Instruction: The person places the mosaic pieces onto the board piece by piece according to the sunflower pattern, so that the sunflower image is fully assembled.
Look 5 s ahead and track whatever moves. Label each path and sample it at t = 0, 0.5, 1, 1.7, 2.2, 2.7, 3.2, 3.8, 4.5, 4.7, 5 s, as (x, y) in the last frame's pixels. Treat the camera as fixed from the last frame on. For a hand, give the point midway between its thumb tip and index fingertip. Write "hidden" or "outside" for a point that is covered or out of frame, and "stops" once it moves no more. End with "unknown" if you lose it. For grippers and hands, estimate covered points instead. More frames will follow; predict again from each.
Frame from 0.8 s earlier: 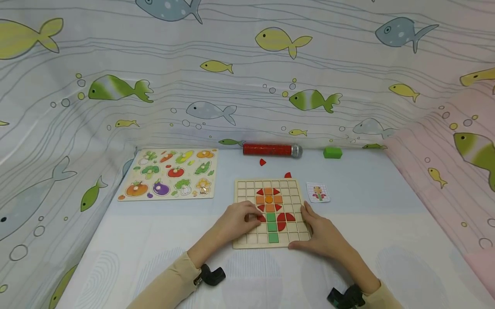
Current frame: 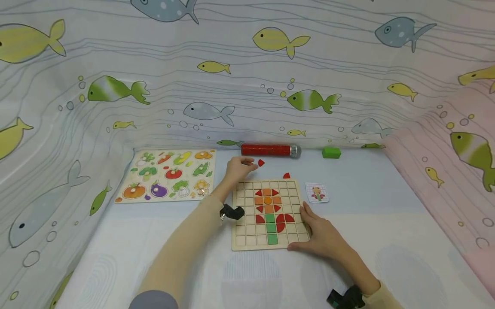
red quarter-circle mosaic piece: (261, 162) (261, 162) (261, 162) (262, 163) (262, 161) (256, 162) (245, 195) (250, 219) stops
left hand: (251, 164) (259, 161) (257, 161) (258, 162) (259, 162) (254, 164) (244, 198) (247, 222) (248, 221) stops

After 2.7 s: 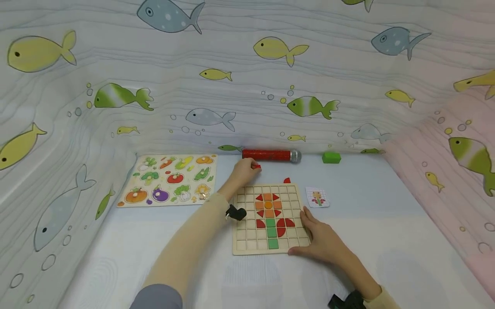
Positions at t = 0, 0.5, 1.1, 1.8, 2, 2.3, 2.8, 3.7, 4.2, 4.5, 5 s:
red quarter-circle mosaic piece: (257, 167) (246, 199) (251, 223) stops
left hand: (254, 169) (244, 202) (248, 226) (248, 225) (249, 225) (250, 223) (249, 222) (273, 181) (282, 176) stops

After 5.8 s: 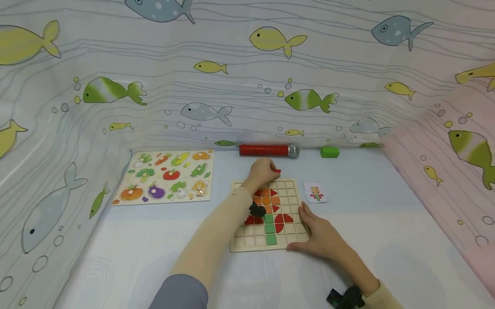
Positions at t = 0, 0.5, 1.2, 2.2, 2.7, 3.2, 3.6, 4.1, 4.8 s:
red quarter-circle mosaic piece: (277, 171) (277, 171) (276, 171) (272, 170) (271, 171) (270, 171) (268, 170) (266, 169) (254, 229)
left hand: (273, 173) (271, 172) (272, 172) (267, 170) (268, 171) (267, 171) (265, 170) (264, 170) (255, 231)

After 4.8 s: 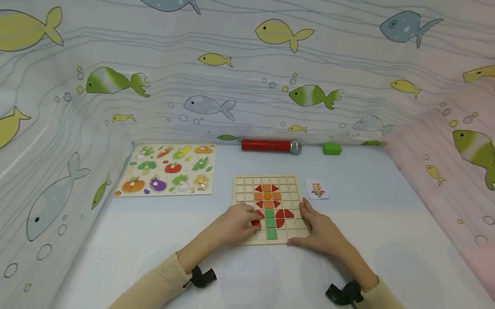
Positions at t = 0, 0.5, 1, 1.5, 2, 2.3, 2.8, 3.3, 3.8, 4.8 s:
left hand: (257, 226) (258, 229) (257, 225) (254, 227) (254, 226) (256, 224) (257, 222) (236, 219) (236, 224) (236, 224)

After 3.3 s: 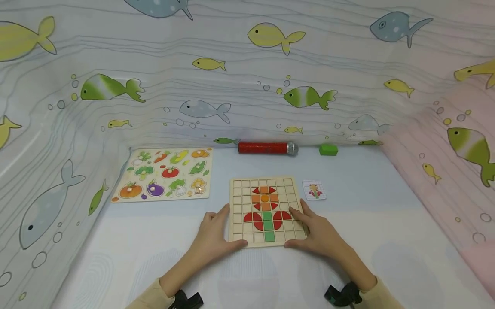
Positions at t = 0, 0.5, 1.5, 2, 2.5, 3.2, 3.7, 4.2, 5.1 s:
left hand: (233, 222) (233, 227) (233, 226) (233, 227) (234, 228) (234, 227) (245, 190) (258, 185) (259, 184)

